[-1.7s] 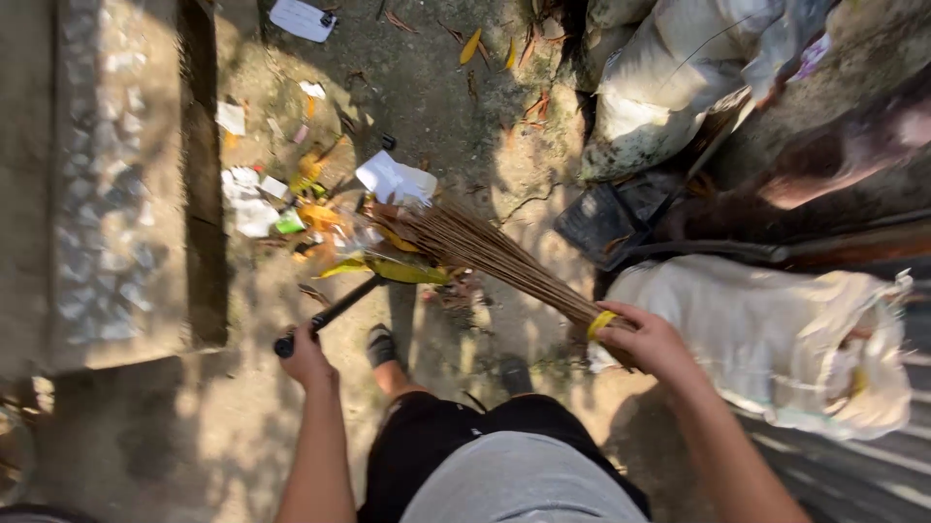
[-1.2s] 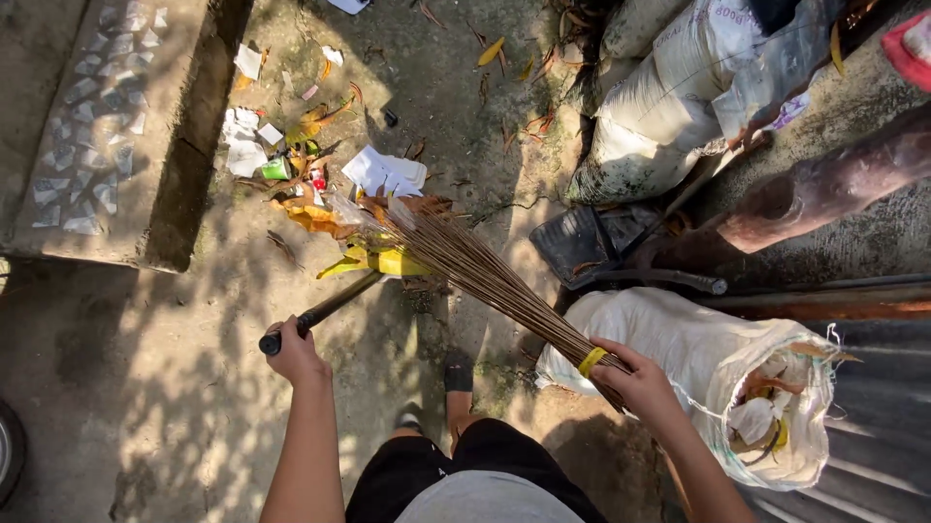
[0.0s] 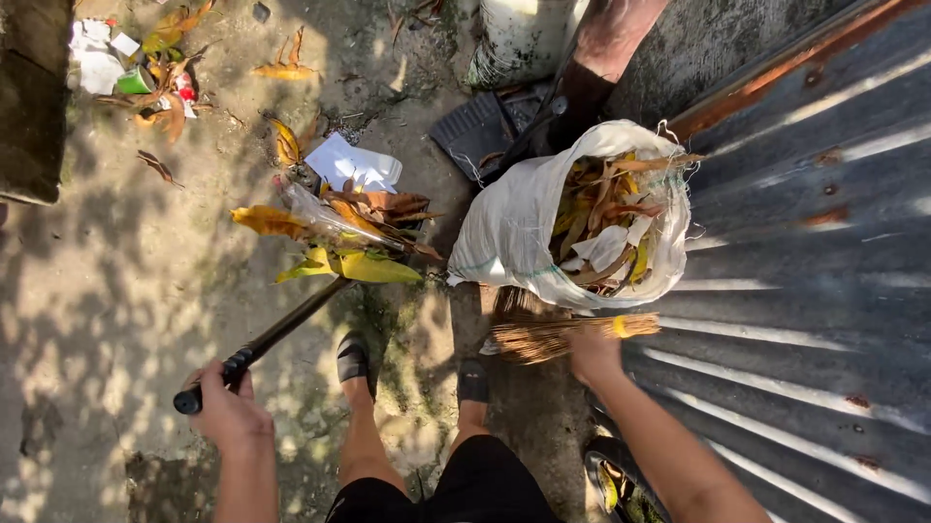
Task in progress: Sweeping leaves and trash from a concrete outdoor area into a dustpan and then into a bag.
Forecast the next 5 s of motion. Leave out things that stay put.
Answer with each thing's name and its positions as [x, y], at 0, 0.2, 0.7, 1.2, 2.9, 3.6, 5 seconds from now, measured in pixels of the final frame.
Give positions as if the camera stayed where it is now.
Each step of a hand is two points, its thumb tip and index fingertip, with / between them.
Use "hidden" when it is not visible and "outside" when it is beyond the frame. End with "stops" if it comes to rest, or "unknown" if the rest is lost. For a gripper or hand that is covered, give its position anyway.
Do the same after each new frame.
stick broom with yellow band: [570, 336] [599, 276] stops
black long-handled dustpan: [361, 261] [386, 262] [418, 241] [408, 240] hidden [700, 222] [725, 187]
open white woven sack: [570, 215] [570, 215] [570, 215] [570, 215] [592, 99] [592, 143] [580, 158]
bunch of leaves, white paper and plastic: [346, 211] [358, 213] [406, 182] [374, 174] hidden [610, 236] [624, 213]
left hand: [211, 362]/[208, 369] [284, 347]/[286, 355] [419, 313]/[393, 311] [628, 306]/[638, 271] [529, 149]/[516, 127] [522, 198]/[536, 152] [565, 239]/[566, 187]
right hand: [575, 350]/[562, 324] [443, 359]/[434, 317] [405, 304]/[401, 288] [480, 244]/[489, 240] unknown

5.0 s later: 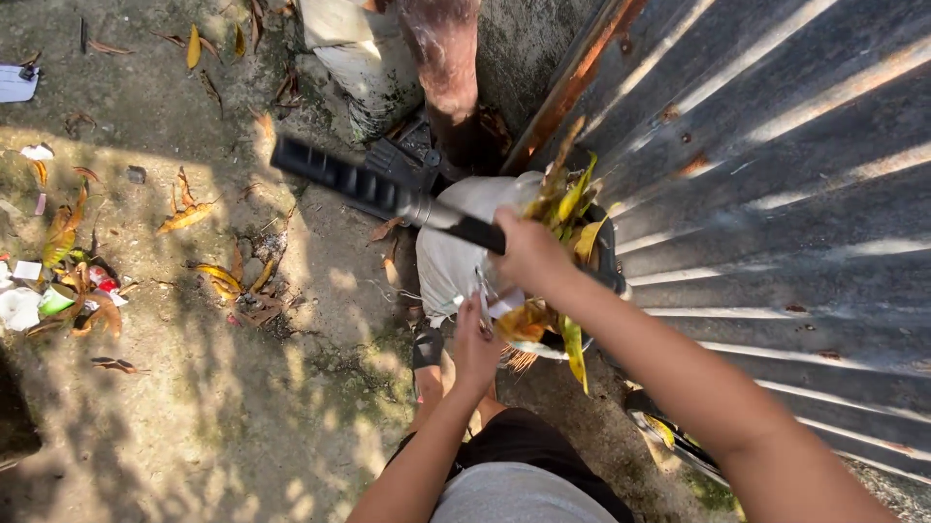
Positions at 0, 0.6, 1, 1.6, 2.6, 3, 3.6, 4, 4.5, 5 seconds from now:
black long-handled dustpan: [582, 276] [602, 289] [645, 305] [647, 281] [551, 267] [502, 260] [512, 290] [585, 297] [683, 410] [595, 350]
open white woven sack: [480, 247] [472, 263] [476, 260] [486, 253] [471, 260] [445, 260] [449, 272] [465, 252] [480, 250] [477, 244]
bunch of leaves, white paper and plastic: [545, 261] [528, 293] [532, 263] [527, 252] [496, 257] [506, 202] [492, 250] [502, 256] stops
left hand: [492, 337]/[471, 295] [479, 344]/[454, 311] [468, 343]/[453, 307] [462, 339]/[443, 300] [455, 348]/[437, 299] [469, 342]/[454, 296] [462, 341]/[446, 297] [471, 333]/[440, 303] [475, 336]/[474, 343] [469, 357]/[456, 331]
right hand: [494, 254]/[500, 233] [504, 215]/[511, 186] [603, 153]/[626, 107] [796, 41]/[817, 56] [483, 148]/[490, 119] [414, 231]/[417, 200] [445, 160]/[452, 132] [553, 93]/[564, 19] [740, 216]/[772, 220] [702, 141]/[747, 118]

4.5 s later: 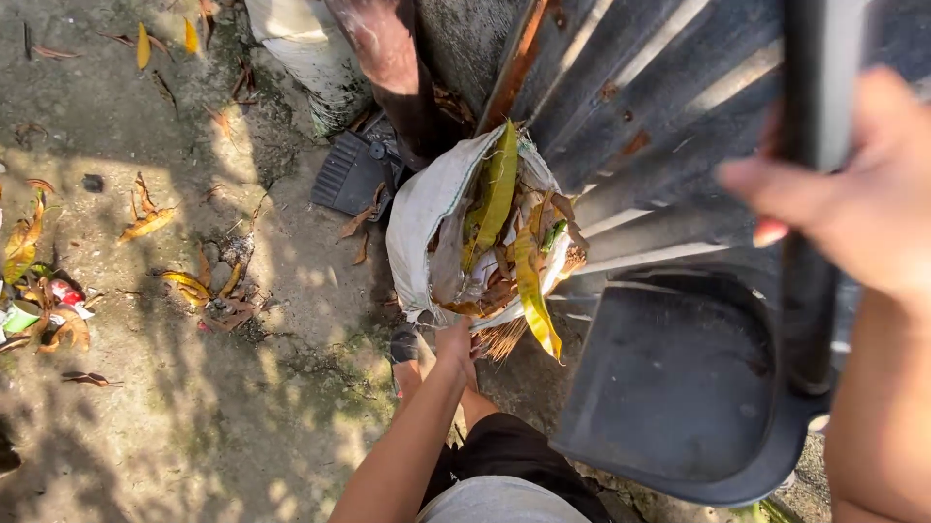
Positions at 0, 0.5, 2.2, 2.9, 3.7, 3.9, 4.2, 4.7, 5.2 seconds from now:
black long-handled dustpan: [676, 381] [577, 315] [190, 264] [252, 299] [301, 311] stops
open white woven sack: [468, 230] [464, 223] [388, 246] [388, 246] [466, 218] [463, 212] [448, 213] [429, 235] [445, 235]
left hand: [470, 318]/[470, 326] [464, 340]/[450, 314] [326, 381]/[308, 380] [350, 390]/[349, 387] [420, 280]/[425, 256] [421, 278]/[422, 251] [438, 295]/[435, 266] [447, 273]/[415, 245] [405, 264]/[413, 259]
right hand: [731, 171]/[765, 174] [686, 88]/[734, 59] [9, 86]/[13, 24] [316, 339]/[320, 313] [689, 245]/[704, 237] [794, 224]/[810, 213] [783, 164]/[805, 150] [756, 214]/[782, 216] [774, 222]/[803, 216]

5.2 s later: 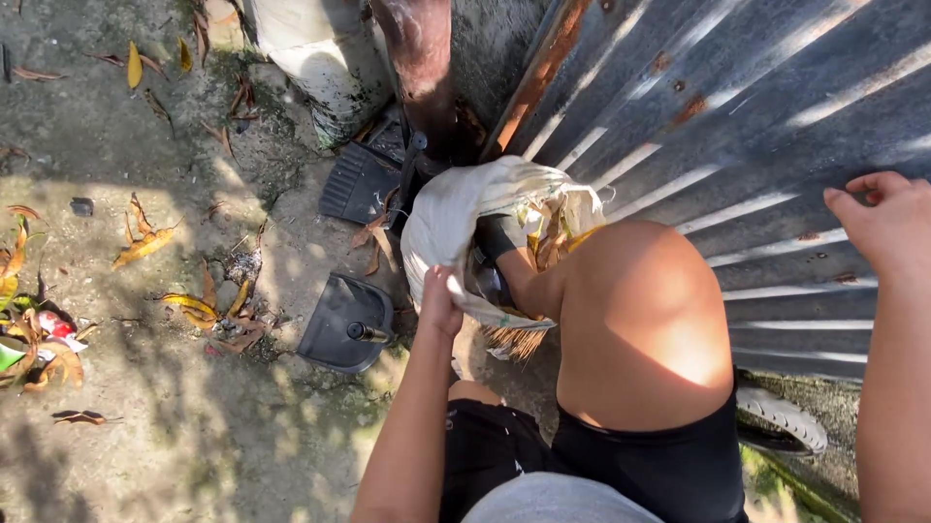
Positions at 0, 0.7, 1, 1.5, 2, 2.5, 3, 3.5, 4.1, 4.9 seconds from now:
open white woven sack: [487, 232] [503, 248] [483, 266] [477, 262] [491, 229] [487, 232] [493, 234] [487, 230] [499, 243] [482, 276]
left hand: [446, 265]/[450, 260] [422, 321]/[443, 321] [420, 347]/[441, 344] [431, 317]/[446, 321] [444, 268]/[445, 250] [453, 282]/[459, 270] [461, 255]/[452, 223] [463, 239]/[440, 200] [440, 261]/[427, 223] [255, 381]/[252, 379]
right hand: [836, 198]/[865, 190] [596, 299]/[600, 281] [587, 349]/[604, 318] [581, 326]/[590, 315] [602, 269]/[589, 239] [547, 241]/[547, 212] [531, 141]/[544, 111] [695, 253]/[698, 244] [576, 279]/[600, 281] [560, 288]/[546, 267]

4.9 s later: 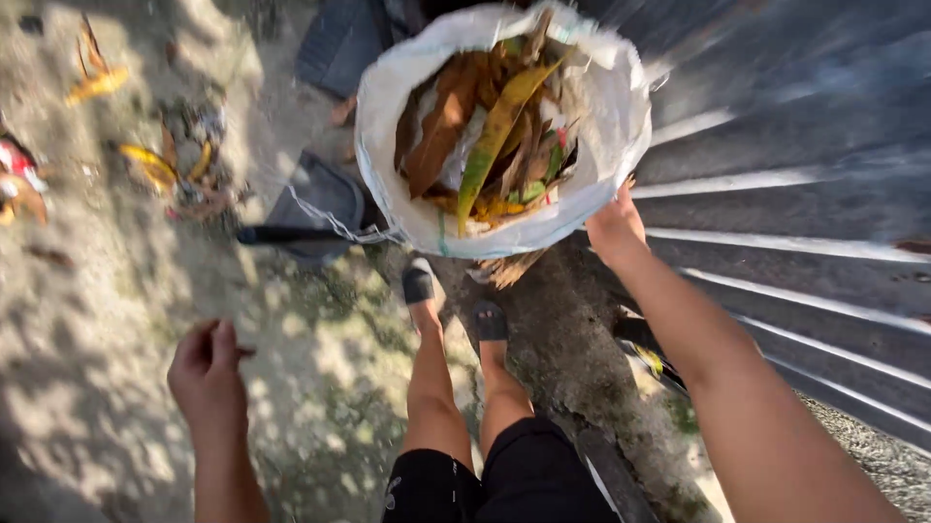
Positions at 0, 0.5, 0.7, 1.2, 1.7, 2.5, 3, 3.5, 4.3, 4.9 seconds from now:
stick broom with yellow band: [516, 267] [593, 285] [574, 319] [466, 321] [447, 349] [369, 315] [492, 326] [327, 257] [344, 151] [306, 186]
black long-handled dustpan: [313, 208] [313, 208] [313, 208] [86, 370] outside [122, 358] [103, 358] [93, 362] [138, 300] [143, 295]
crumpled white paper scrap: hidden hidden [472, 280] [472, 280] [472, 280] [472, 280] [472, 280] [282, 205] [246, 175] [246, 175]
left hand: [228, 326]/[225, 318] [351, 311]/[309, 310] [352, 263]/[314, 267] [188, 400]/[183, 391] [114, 487]/[103, 492] [186, 462]/[174, 458] [187, 441]/[178, 441] [194, 433]/[184, 432] [208, 425]/[191, 426] [189, 456]/[168, 465]
right hand: [594, 226]/[581, 197] [601, 245]/[599, 237] [642, 368]/[646, 339] [454, 350]/[459, 361] [466, 383]/[479, 383] [364, 326]/[368, 336] [499, 369]/[505, 375] [353, 310]/[373, 284] [372, 184]/[378, 196] [337, 238]/[353, 227]

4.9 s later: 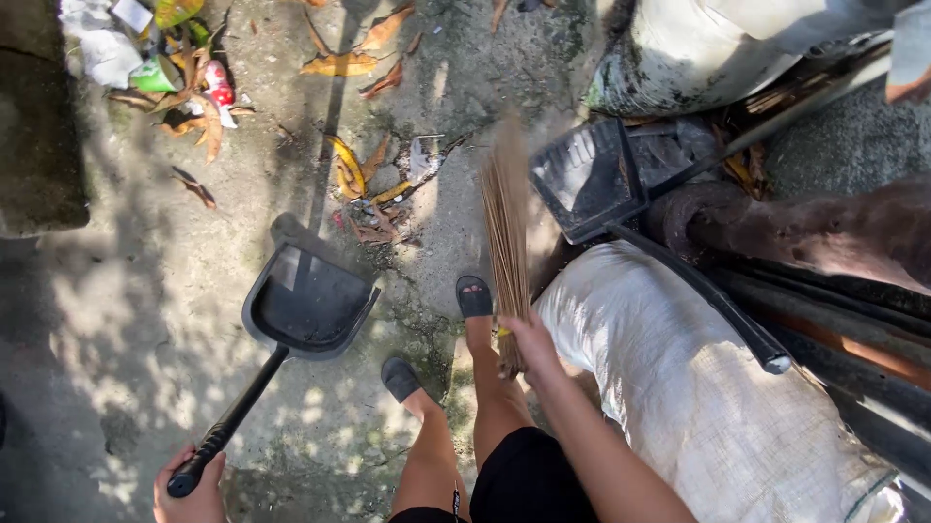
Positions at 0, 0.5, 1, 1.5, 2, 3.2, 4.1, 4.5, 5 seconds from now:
stick broom with yellow band: [506, 247] [401, 228] [342, 184] [307, 247] [337, 249] [366, 180] [463, 202] [409, 154] [252, 121]
black long-handled dustpan: [310, 302] [257, 299] [240, 268] [206, 258] [210, 253] [257, 189] [252, 186] [247, 183] [215, 195]
crumpled white paper scrap: [422, 161] [342, 106] [276, 54] stops
small clump of yellow and brown leaves: [367, 186] [315, 152] [293, 124] [262, 95] stops
left hand: [224, 450]/[195, 447] [189, 475]/[160, 484] [159, 393]/[142, 388] [166, 347]/[159, 344] [170, 334]/[165, 332] [196, 275]/[186, 275] [196, 269]/[187, 269] [198, 272]/[189, 273] [154, 338]/[139, 336]
right hand: [504, 318]/[515, 306] [412, 286]/[418, 283] [357, 240]/[361, 251] [310, 269]/[303, 284] [319, 278]/[327, 282] [365, 215]/[368, 225] [441, 202]/[436, 209] [418, 230]/[423, 234] [286, 160]/[292, 172]

